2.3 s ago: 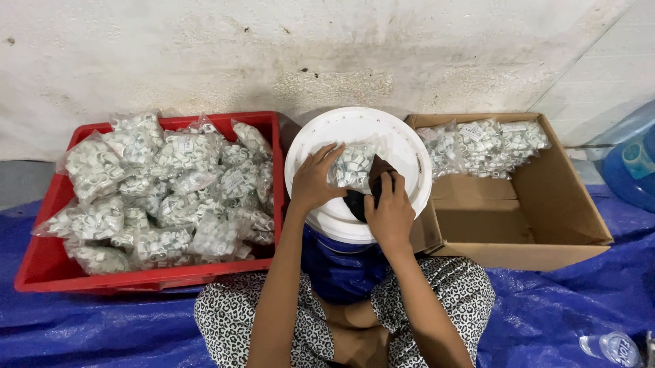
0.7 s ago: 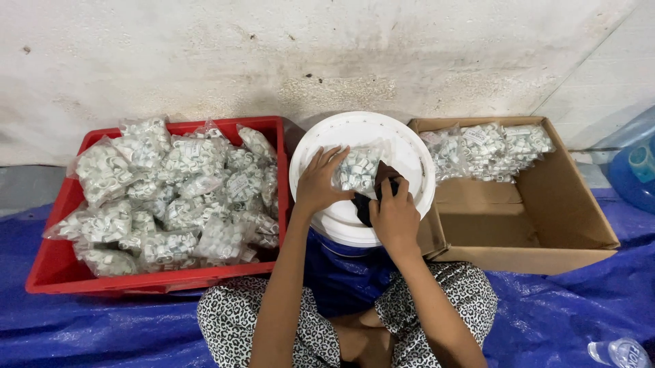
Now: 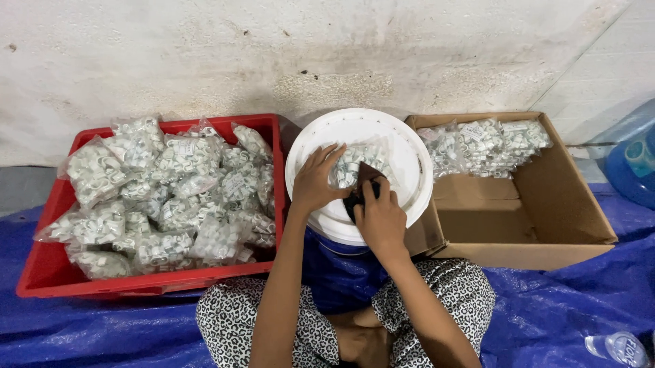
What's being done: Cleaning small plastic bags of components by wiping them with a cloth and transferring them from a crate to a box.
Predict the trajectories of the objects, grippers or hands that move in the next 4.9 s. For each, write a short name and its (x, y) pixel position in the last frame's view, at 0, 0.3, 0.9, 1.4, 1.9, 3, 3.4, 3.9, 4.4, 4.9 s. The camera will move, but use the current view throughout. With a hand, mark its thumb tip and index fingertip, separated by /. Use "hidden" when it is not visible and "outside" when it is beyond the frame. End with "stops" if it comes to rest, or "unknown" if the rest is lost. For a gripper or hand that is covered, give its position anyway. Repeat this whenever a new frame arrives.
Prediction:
dark brown and black cloth: (364, 188) (360, 191) (362, 190) (366, 191) (371, 191) (380, 184) (367, 190) (364, 190) (363, 191) (373, 186)
left hand: (352, 193)/(346, 146) (353, 194)/(345, 145) (351, 193)/(346, 144) (359, 189)/(343, 143) (342, 178)/(331, 140) (364, 194)/(339, 143) (359, 196)/(341, 144) (357, 196)/(343, 143) (357, 196)/(336, 144) (358, 196)/(338, 144)
right hand: (361, 205)/(366, 184) (362, 206)/(364, 186) (366, 205)/(365, 185) (370, 206)/(366, 188) (378, 206)/(372, 187) (383, 192)/(385, 174) (372, 204)/(365, 186) (366, 206)/(361, 189) (364, 209)/(358, 188) (372, 201)/(375, 177)

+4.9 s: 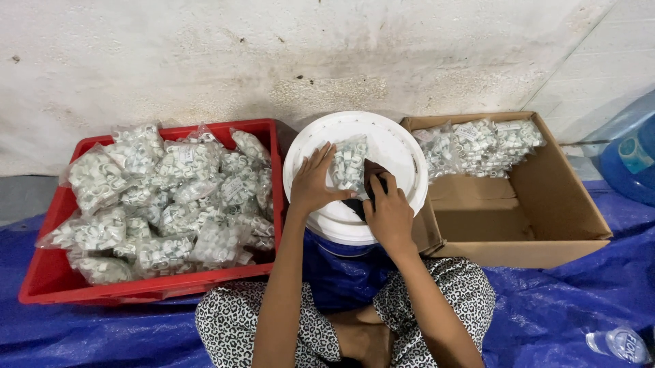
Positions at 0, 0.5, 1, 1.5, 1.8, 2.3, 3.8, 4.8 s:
dark brown and black cloth: (370, 187) (373, 187) (371, 188) (365, 190) (365, 188) (369, 187) (359, 192) (359, 194)
right hand: (370, 202)/(373, 179) (375, 199)/(378, 177) (372, 202)/(374, 179) (369, 205)/(367, 182) (368, 205)/(366, 181) (370, 202)/(372, 180) (363, 206)/(359, 186) (363, 207)/(359, 188)

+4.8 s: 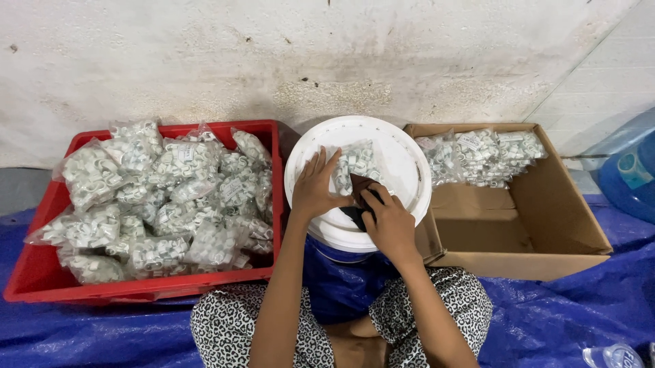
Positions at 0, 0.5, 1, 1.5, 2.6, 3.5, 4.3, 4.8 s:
right hand: (367, 213)/(363, 193) (367, 212)/(364, 193) (364, 214)/(360, 193) (364, 213)/(360, 191) (366, 211)/(364, 192) (366, 212)/(364, 193) (370, 209)/(375, 187) (370, 206)/(376, 186)

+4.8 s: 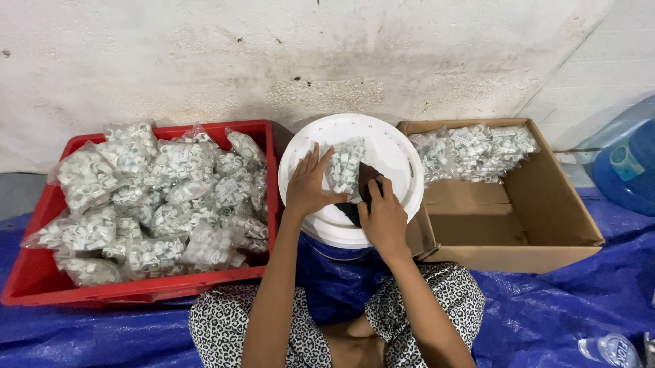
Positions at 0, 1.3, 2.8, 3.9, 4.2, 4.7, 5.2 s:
right hand: (364, 203)/(369, 183) (364, 205)/(370, 180) (361, 210)/(358, 191) (371, 209)/(369, 188) (368, 208)/(364, 190) (370, 207)/(365, 191) (371, 200)/(376, 178)

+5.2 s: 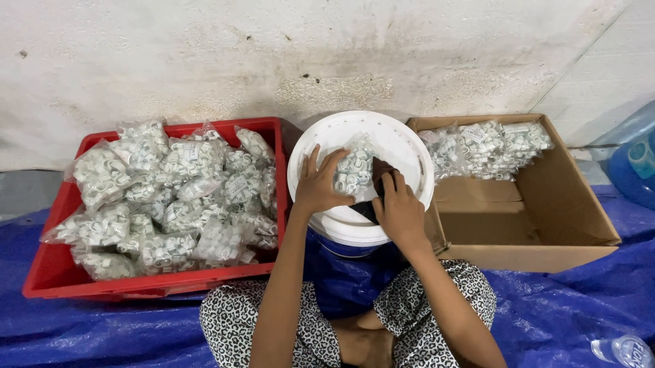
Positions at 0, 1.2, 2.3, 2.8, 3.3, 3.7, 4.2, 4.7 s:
dark brown and black cloth: (378, 188) (360, 190) (369, 186) (378, 184) (366, 190) (373, 186) (367, 188) (395, 184)
left hand: (355, 204)/(348, 152) (353, 199)/(338, 145) (353, 199)/(337, 147) (353, 197)/(335, 146) (355, 197)/(335, 146) (354, 196)/(335, 146) (353, 196)/(334, 146) (348, 186)/(331, 144)
right hand: (380, 197)/(385, 175) (358, 209)/(360, 187) (370, 204)/(371, 184) (375, 197)/(382, 177) (368, 206)/(367, 186) (372, 202)/(377, 179) (369, 201)/(370, 181) (398, 182)/(405, 157)

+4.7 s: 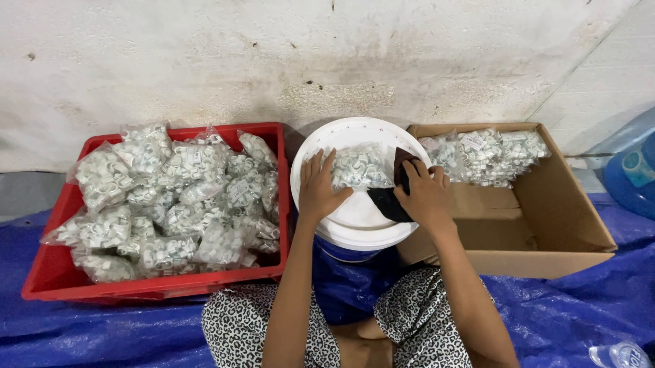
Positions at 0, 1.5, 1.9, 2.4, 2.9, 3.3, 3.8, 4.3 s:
clear plastic bag of white components: (360, 168) (357, 163) (354, 171) (353, 168) (357, 164) (367, 146) (360, 166) (356, 171)
dark brown and black cloth: (397, 190) (405, 203) (405, 203) (405, 203) (405, 203) (405, 203) (406, 196) (395, 198)
left hand: (350, 191)/(334, 150) (335, 158)/(331, 157) (331, 163)/(323, 161) (333, 157)/(318, 149) (326, 140)/(334, 157) (345, 151)/(333, 127) (341, 170)/(330, 146) (341, 179)/(332, 155)
right hand: (399, 188)/(406, 163) (386, 146)/(379, 140) (370, 160)/(384, 153) (380, 158)/(379, 152) (386, 151)/(388, 168) (395, 145)/(392, 127) (417, 171)/(416, 170) (394, 187)/(398, 171)

